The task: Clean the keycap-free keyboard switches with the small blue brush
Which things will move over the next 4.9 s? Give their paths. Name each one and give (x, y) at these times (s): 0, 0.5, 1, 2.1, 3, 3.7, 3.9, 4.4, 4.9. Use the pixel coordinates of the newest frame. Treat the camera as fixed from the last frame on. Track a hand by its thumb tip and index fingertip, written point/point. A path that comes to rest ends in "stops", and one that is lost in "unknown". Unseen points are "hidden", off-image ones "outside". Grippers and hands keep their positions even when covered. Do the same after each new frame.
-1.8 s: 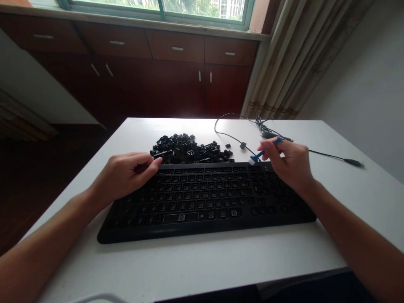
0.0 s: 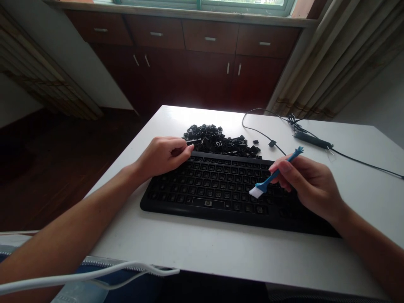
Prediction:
small blue brush with white bristles: (275, 174) (264, 190) (271, 191) (273, 200) (272, 193) (271, 193) (275, 182) (272, 193) (271, 178)
left hand: (192, 149)/(175, 158) (192, 149)/(175, 158) (192, 149)/(175, 158) (191, 149)/(174, 159) (189, 131)/(180, 146) (174, 122)/(168, 138) (174, 122)/(169, 138) (178, 124)/(171, 140) (176, 123)/(173, 141)
right hand: (280, 169)/(270, 172) (266, 189)/(257, 191) (271, 190)/(266, 196) (269, 203)/(261, 203) (271, 190)/(270, 197) (268, 187)/(265, 193) (271, 184)/(268, 187) (268, 187)/(265, 192) (269, 179)/(265, 181)

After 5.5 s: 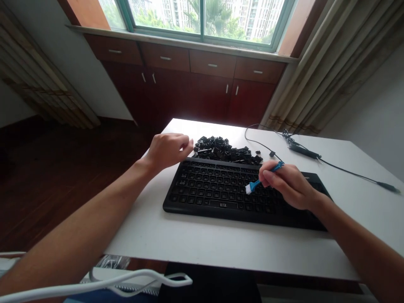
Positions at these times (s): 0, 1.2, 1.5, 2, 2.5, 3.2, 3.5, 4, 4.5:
small blue brush with white bristles: (264, 178) (259, 194) (267, 170) (262, 170) (252, 181) (253, 176) (251, 196) (256, 174) (259, 179)
right hand: (268, 176)/(264, 183) (260, 188)/(256, 195) (266, 174)/(261, 173) (262, 172)/(257, 171) (254, 183)/(249, 183) (254, 180)/(250, 178) (250, 201)/(244, 200) (255, 181)/(248, 179) (263, 175)/(252, 183)

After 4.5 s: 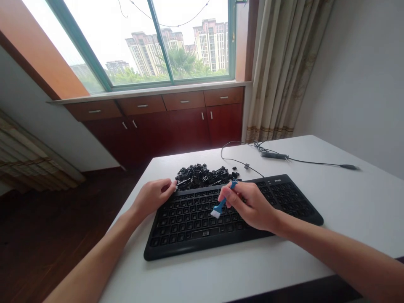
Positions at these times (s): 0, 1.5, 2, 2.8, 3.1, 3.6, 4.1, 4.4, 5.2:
small blue brush with white bristles: (224, 200) (222, 214) (221, 214) (224, 211) (225, 209) (225, 212) (226, 209) (224, 204) (223, 204)
right hand: (225, 196)/(221, 205) (224, 211)/(221, 217) (223, 211)/(222, 217) (225, 214)/(225, 217) (225, 213)/(224, 216) (224, 209)/(225, 215) (225, 207)/(227, 216) (223, 205)/(222, 208) (223, 202)/(223, 208)

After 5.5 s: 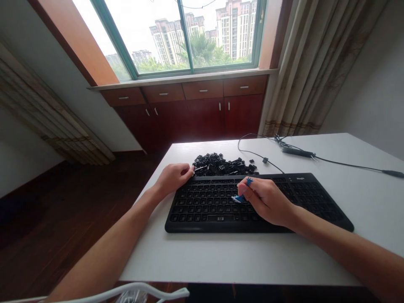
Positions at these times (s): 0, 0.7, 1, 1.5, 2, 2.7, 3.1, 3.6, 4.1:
small blue brush with white bristles: (242, 192) (246, 193) (246, 191) (243, 186) (242, 190) (247, 187) (247, 184) (247, 187) (250, 187)

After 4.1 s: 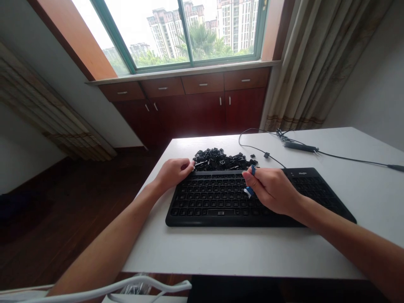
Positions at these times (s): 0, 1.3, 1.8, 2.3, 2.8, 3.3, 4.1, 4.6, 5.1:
right hand: (245, 178)/(250, 188) (245, 177)/(245, 182) (245, 177)/(246, 182) (244, 177)/(244, 183) (243, 178)/(243, 184) (243, 182)/(245, 187) (244, 180)/(244, 186) (242, 182)/(239, 180) (243, 181)/(241, 179)

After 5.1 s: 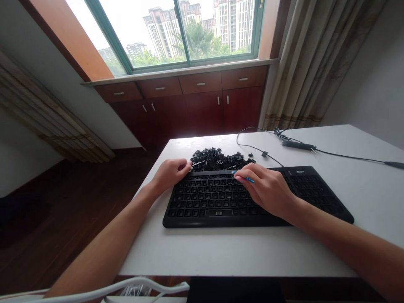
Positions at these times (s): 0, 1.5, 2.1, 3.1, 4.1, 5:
small blue brush with white bristles: (243, 177) (242, 180) (240, 185) (239, 188) (240, 192) (242, 184)
right hand: (240, 180)/(238, 179) (241, 180)/(237, 180) (238, 189)/(236, 189) (239, 189)/(236, 189) (239, 193)/(236, 195) (241, 187)/(238, 189)

